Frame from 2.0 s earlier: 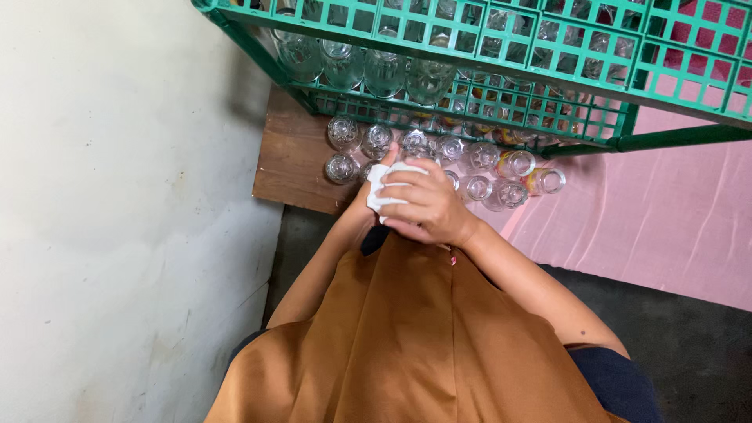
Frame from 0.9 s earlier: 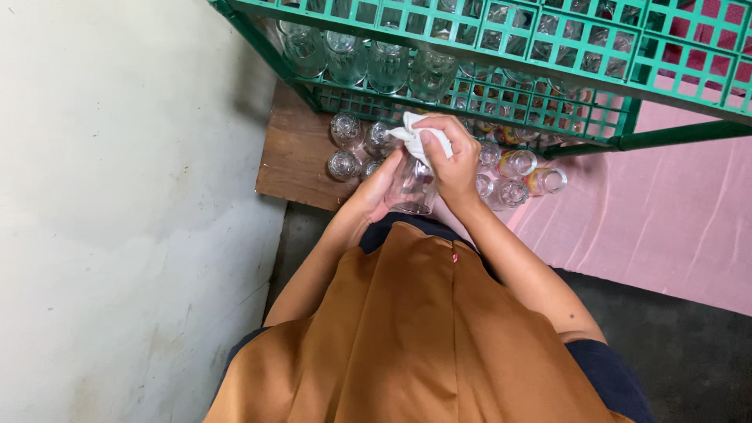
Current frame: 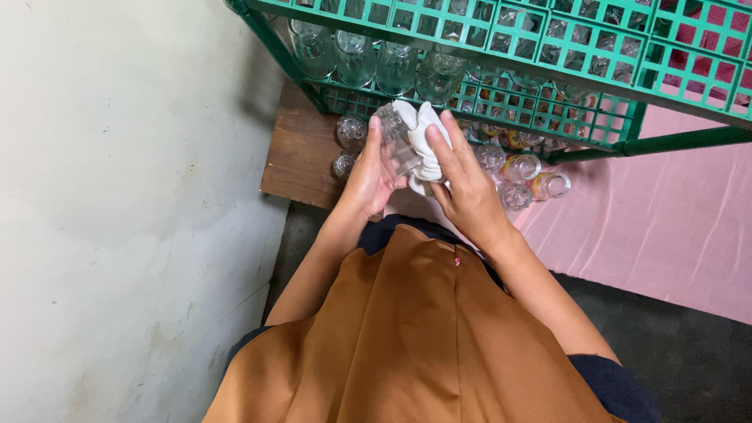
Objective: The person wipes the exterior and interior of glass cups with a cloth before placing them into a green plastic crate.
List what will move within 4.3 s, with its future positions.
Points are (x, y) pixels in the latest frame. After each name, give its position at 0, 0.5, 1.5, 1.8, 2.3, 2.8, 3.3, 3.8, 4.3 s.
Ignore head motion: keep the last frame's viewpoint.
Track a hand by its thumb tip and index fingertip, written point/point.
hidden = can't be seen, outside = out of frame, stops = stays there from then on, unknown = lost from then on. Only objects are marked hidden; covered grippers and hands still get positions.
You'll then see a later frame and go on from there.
white cloth: (427, 143) (441, 138) (433, 165) (440, 150) (421, 162) (441, 161) (424, 191) (460, 159) (438, 191)
clear glass cup: (397, 139) (412, 147) (420, 156) (421, 151) (410, 158) (424, 148) (424, 155) (430, 157) (433, 163)
left hand: (371, 119)/(413, 123) (391, 138)/(396, 118) (405, 134)/(420, 111) (391, 126)/(402, 123) (392, 130)/(409, 115) (391, 125)/(407, 118) (409, 141)/(433, 120) (416, 145)/(428, 134) (420, 164)/(448, 126)
right hand: (429, 181)/(432, 129) (433, 144)/(440, 125) (429, 153)/(427, 146) (443, 151)/(446, 121) (421, 156)/(422, 136) (439, 156)/(445, 139) (433, 168)/(421, 159) (462, 158)/(463, 139) (438, 176)/(430, 164)

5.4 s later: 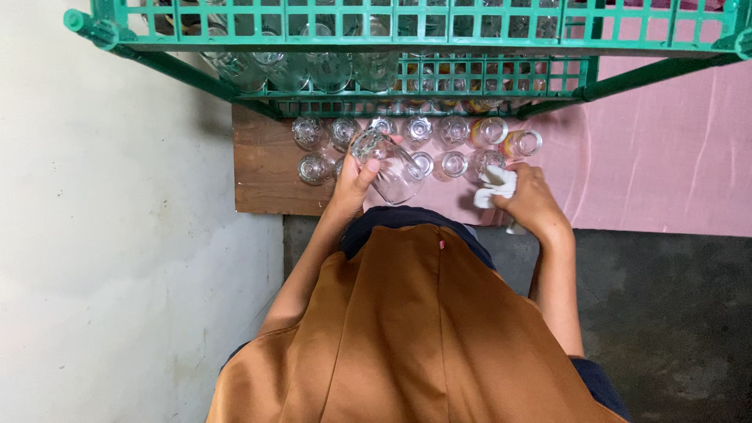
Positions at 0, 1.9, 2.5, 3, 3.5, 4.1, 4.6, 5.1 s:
clear glass cup: (387, 166) outside outside outside hidden hidden hidden hidden
left hand: (376, 162)/(385, 134) outside outside outside (258, 77)/(232, 34) (415, 188)/(410, 156) (420, 191)/(402, 156) (421, 180)/(407, 150)
right hand: (494, 199)/(513, 172) outside outside outside (312, 72)/(309, 14) (426, 189)/(426, 156) (415, 191)/(420, 156) (507, 189)/(527, 189)

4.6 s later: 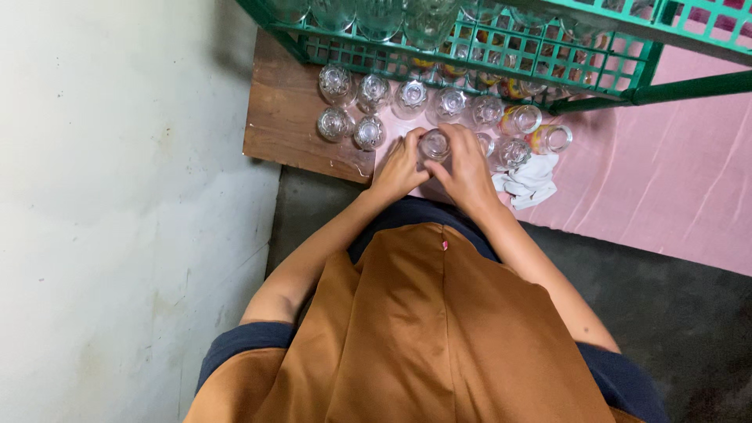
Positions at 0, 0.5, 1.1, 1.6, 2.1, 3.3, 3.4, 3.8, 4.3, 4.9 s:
white cloth: (529, 180) (523, 178) (466, 121) (444, 90) (467, 62) (459, 84) (464, 83) (419, 100) (433, 71) (414, 78)
glass cup with red and yellow print: (435, 147) (437, 138) (435, 139) (427, 138) (434, 123) (417, 99) (421, 107) (407, 124) stops
left hand: (433, 169)/(422, 128) (442, 154)/(431, 121) (421, 111)/(437, 109) (410, 98)/(424, 91) (419, 94)/(426, 88) (434, 135)/(429, 76) (436, 139)/(432, 83) (408, 93)/(428, 79) (400, 85)/(425, 84) (391, 77)/(424, 79)
right hand: (432, 166)/(445, 128) (517, 183)/(537, 187) (453, 166)/(485, 128) (437, 113)/(449, 79) (463, 77)/(467, 59) (446, 107)/(448, 89) (448, 106)/(450, 88) (414, 143)/(411, 125) (418, 100)/(423, 84) (405, 101)/(410, 84)

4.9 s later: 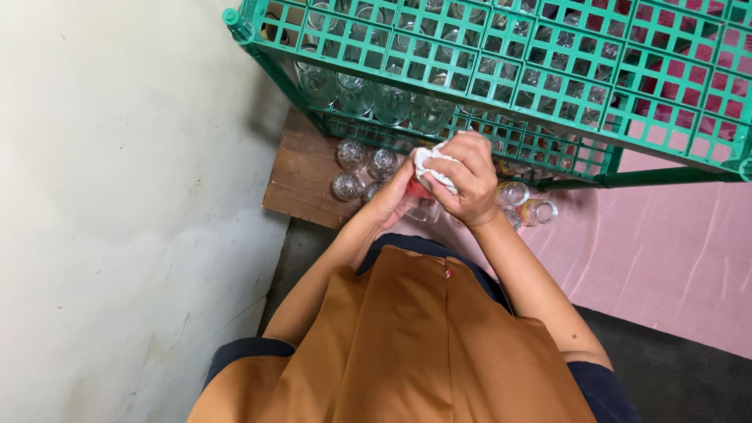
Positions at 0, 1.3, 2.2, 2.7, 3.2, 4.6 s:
white cloth: (435, 168) (445, 151) (417, 197) (401, 207) (445, 157) (441, 180)
glass cup with red and yellow print: (423, 197) (424, 190) (422, 171) (415, 174) (423, 193) (413, 164)
left hand: (409, 155)/(437, 158) (409, 147)/(435, 155) (403, 144)/(436, 144) (396, 148)/(426, 150) (415, 160)/(427, 148) (381, 147)/(391, 138)
right hand: (423, 177)/(428, 166) (433, 165)/(436, 150) (409, 214)/(410, 199) (396, 219)/(397, 208) (442, 149)/(440, 149) (438, 165)/(446, 152)

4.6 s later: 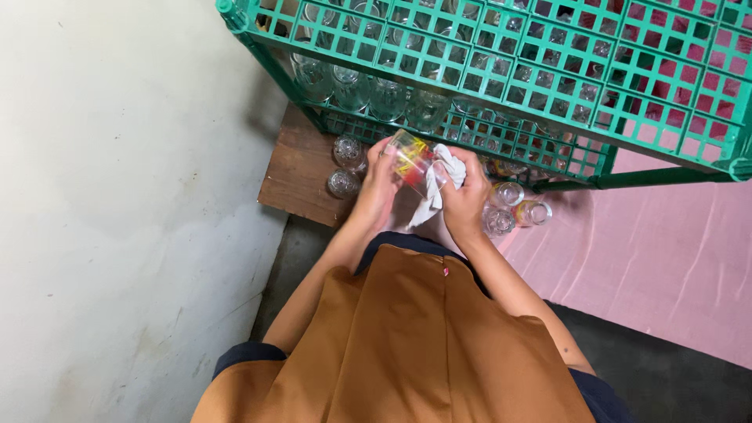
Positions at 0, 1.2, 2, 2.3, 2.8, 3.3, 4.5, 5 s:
white cloth: (441, 180) (441, 178) (455, 176) (449, 177) (464, 180) (417, 195) (463, 196) (461, 183)
glass cup with red and yellow print: (414, 163) (414, 171) (420, 164) (421, 161) (410, 162) (424, 176) (429, 197) (431, 194)
left hand: (382, 146)/(391, 138) (406, 147)/(408, 143) (409, 162)/(416, 158) (411, 163)/(416, 146) (389, 149)/(409, 135) (403, 158)/(430, 148) (443, 217)/(440, 173) (430, 186)/(439, 163)
right hand: (438, 165)/(446, 152) (437, 184)/(439, 167) (450, 169)/(461, 159) (445, 163)/(457, 155) (451, 174)/(464, 157) (405, 215)/(407, 199) (449, 188)/(453, 178) (448, 190)/(457, 182)

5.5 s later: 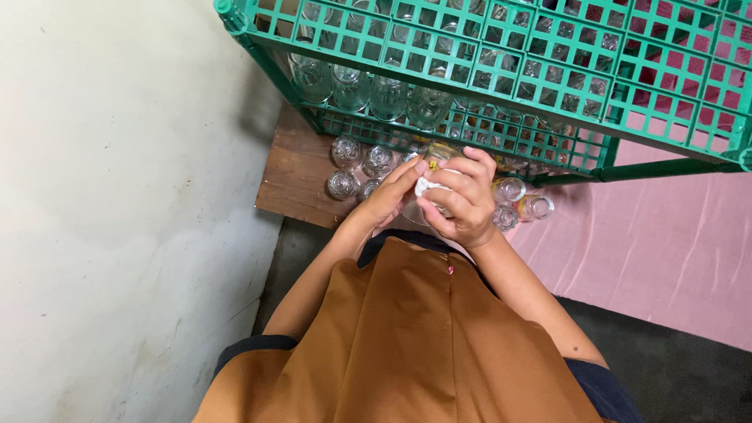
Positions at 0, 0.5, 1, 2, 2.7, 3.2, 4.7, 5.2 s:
white cloth: (432, 192) (422, 180) (454, 173) (414, 186) (403, 195) (456, 180) (414, 202) (439, 157)
glass cup with red and yellow print: (432, 176) (428, 173) (431, 201) (414, 177) (412, 172) (417, 186) (420, 177) (422, 204)
left hand: (420, 164)/(439, 160) (414, 157)/(439, 161) (422, 171)/(438, 170) (405, 156)/(432, 175) (398, 148)/(424, 165) (434, 190)/(427, 155) (407, 150)/(428, 170) (411, 158)/(436, 176)
right hand: (416, 201)/(427, 197) (418, 199)/(420, 188) (440, 169)/(447, 164) (406, 205)/(410, 198) (397, 219)/(398, 209) (442, 168)/(444, 163) (394, 228)/(401, 218) (428, 173)/(432, 169)

